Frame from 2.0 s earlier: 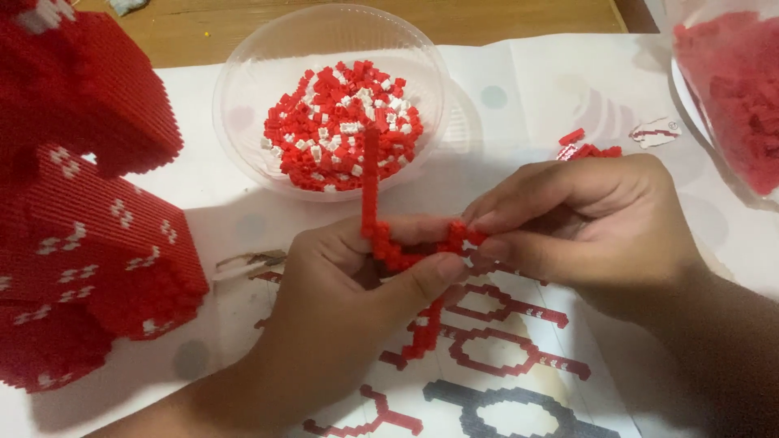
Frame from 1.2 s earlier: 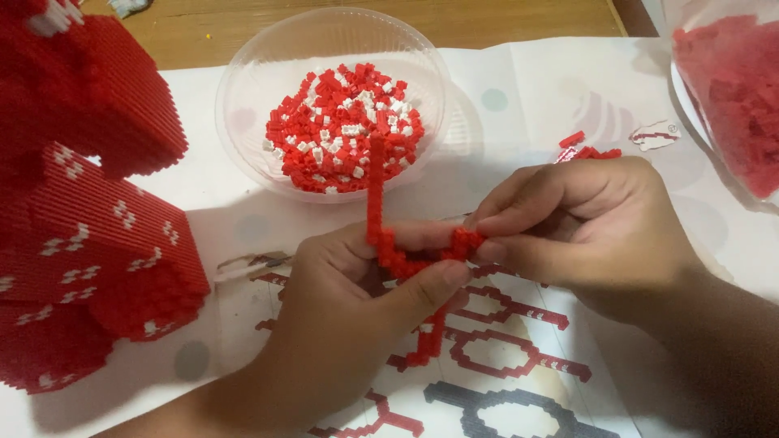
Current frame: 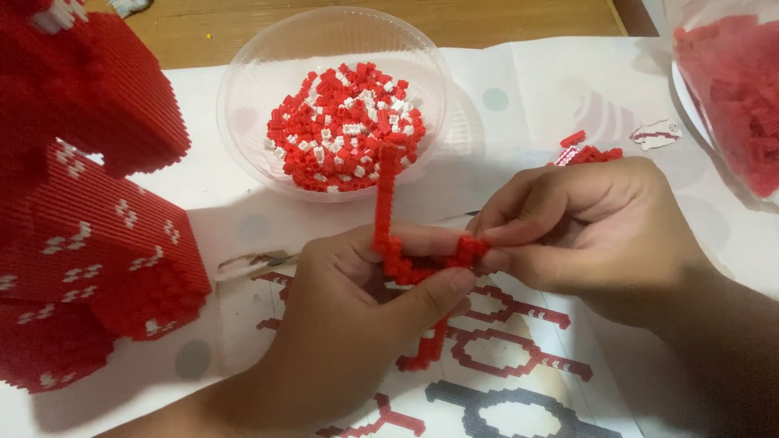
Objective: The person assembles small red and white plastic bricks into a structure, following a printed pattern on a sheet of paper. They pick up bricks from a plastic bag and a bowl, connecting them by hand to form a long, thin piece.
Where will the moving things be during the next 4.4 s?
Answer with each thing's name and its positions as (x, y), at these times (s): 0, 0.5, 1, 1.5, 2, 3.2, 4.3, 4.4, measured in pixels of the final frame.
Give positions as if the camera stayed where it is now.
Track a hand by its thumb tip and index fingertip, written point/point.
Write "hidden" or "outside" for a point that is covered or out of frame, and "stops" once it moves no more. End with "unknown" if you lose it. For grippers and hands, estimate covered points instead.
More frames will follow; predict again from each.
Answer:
red brick fork-shaped assembly: (411, 274) (412, 277) (412, 278) (387, 265) (384, 270) (390, 263) (385, 266) (390, 270)
small red brick: hidden hidden hidden hidden hidden (462, 215) (482, 245) (484, 249)
left hand: (470, 277)/(478, 238) (471, 280)/(477, 242) (472, 282)/(478, 246) (451, 271)/(453, 254) (448, 278)/(465, 253) (453, 261)/(462, 259) (455, 266)/(465, 278) (456, 274)/(468, 277)
right hand: (492, 265)/(505, 258) (486, 266)/(506, 259) (484, 265)/(505, 262) (489, 265)/(481, 226) (390, 112)/(404, 134) (465, 225)/(463, 216) (489, 253)/(484, 233) (490, 257)/(485, 235)

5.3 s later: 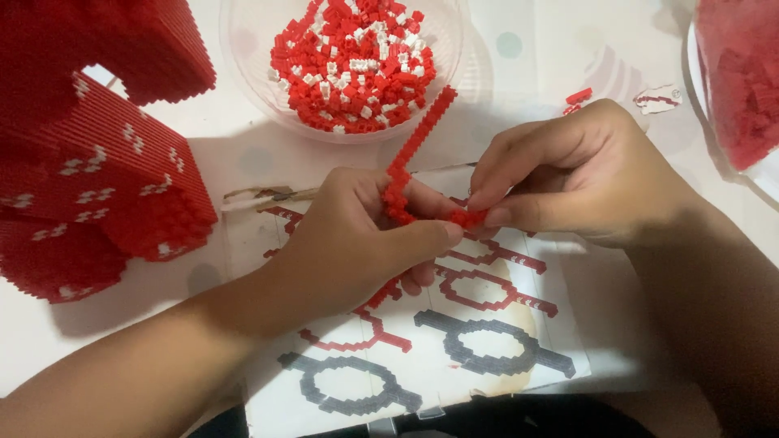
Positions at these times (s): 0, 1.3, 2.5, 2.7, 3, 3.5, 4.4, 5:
red brick fork-shaped assembly: (403, 217) (405, 218) (412, 226) (411, 226) (409, 225) (409, 227) (412, 232) (415, 237)
small red brick: (475, 217) (475, 220) (481, 233) (481, 232) (478, 228) (474, 230) (478, 240) (482, 244)
left hand: (456, 228)/(462, 229) (457, 230)/(466, 232) (468, 246)/(471, 246) (469, 244)/(473, 247) (466, 241)/(472, 244) (464, 240)/(466, 245) (472, 252)/(467, 259) (468, 257)/(467, 270)
right hand: (488, 228)/(478, 209) (486, 228)/(476, 213) (492, 244)/(485, 227) (491, 242)/(485, 225) (490, 240)/(486, 226) (485, 242)/(485, 228) (491, 247)/(498, 239) (492, 254)/(501, 242)

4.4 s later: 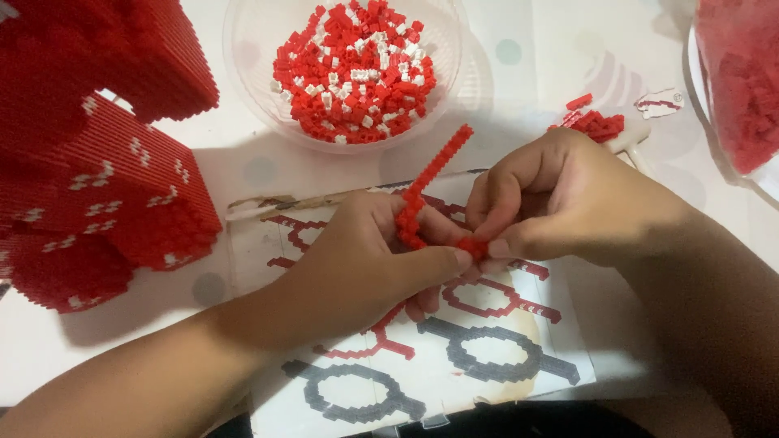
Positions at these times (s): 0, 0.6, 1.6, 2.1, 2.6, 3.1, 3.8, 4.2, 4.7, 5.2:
red brick fork-shaped assembly: (414, 241) (416, 245) (400, 222) (398, 222) (402, 225) (400, 221) (402, 209) (409, 219) (424, 242) (381, 203)
small red brick: (480, 248) (483, 253) (464, 215) (458, 215) (456, 217) (460, 214) hidden hidden hidden hidden
left hand: (473, 261)/(468, 267) (469, 266)/(468, 278) (458, 227)/(458, 233) (449, 228)/(435, 239) (453, 229)/(439, 241) (450, 225)/(438, 238) (443, 212)/(447, 228) (432, 205)/(456, 215) (428, 230)/(487, 240) (451, 205)/(440, 217)
right hand: (493, 255)/(499, 247) (493, 262)/(502, 250) (471, 230)/(464, 219) (465, 223)/(460, 228) (468, 226)/(459, 229) (464, 230)/(461, 228) (520, 178)/(476, 204) (489, 195)/(478, 198) (507, 155)/(490, 209) (476, 164)/(470, 151)

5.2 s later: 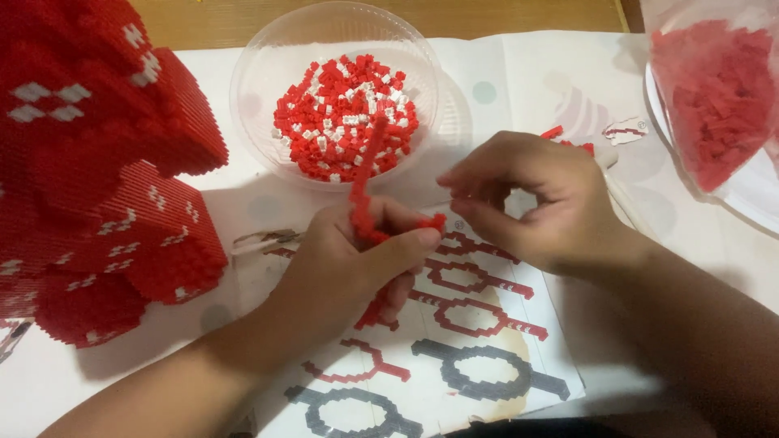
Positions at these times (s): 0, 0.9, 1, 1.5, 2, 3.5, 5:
red brick fork-shaped assembly: (372, 235) (398, 252) (397, 251) (399, 250) (399, 249) (399, 249) (393, 254)
left hand: (434, 234)/(427, 245) (443, 256)/(439, 271) (442, 253)/(439, 268) (443, 254)/(444, 265) (444, 252)/(440, 262) (444, 254)/(445, 264) (446, 266)/(459, 265)
right hand: (456, 197)/(448, 186) (507, 261)/(516, 255) (503, 292)/(538, 259) (512, 303)/(532, 270) (517, 302)/(533, 271) (490, 304)/(531, 269) (512, 259)/(509, 235)

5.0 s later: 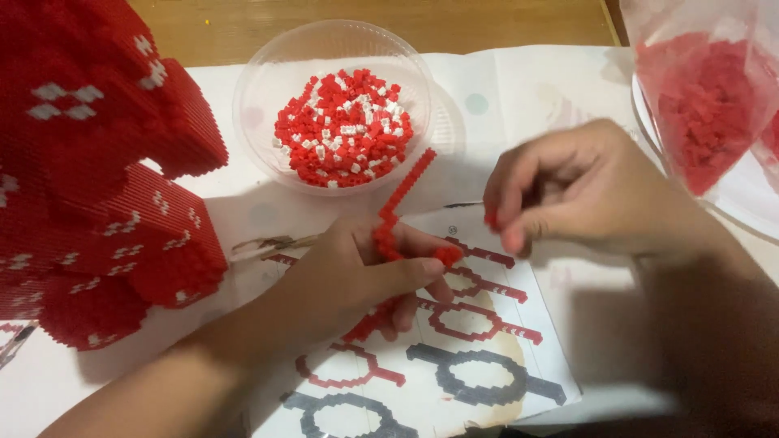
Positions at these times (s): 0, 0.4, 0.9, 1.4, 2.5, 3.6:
red brick fork-shaped assembly: (392, 253) (394, 262) (395, 263) (398, 265) (404, 277) (402, 275)
small red brick: (492, 219) (473, 249) (467, 257) (467, 261) (472, 271) (471, 271)
left hand: (443, 263)/(456, 265) (444, 275)/(464, 270) (445, 275)/(466, 269) (446, 278)/(465, 269) (449, 292)/(461, 305) (450, 288)/(469, 291)
right hand: (506, 254)/(502, 232) (486, 252)/(477, 243) (479, 255)/(467, 252) (479, 260)/(469, 253) (480, 275)/(467, 265) (481, 274)/(470, 264)

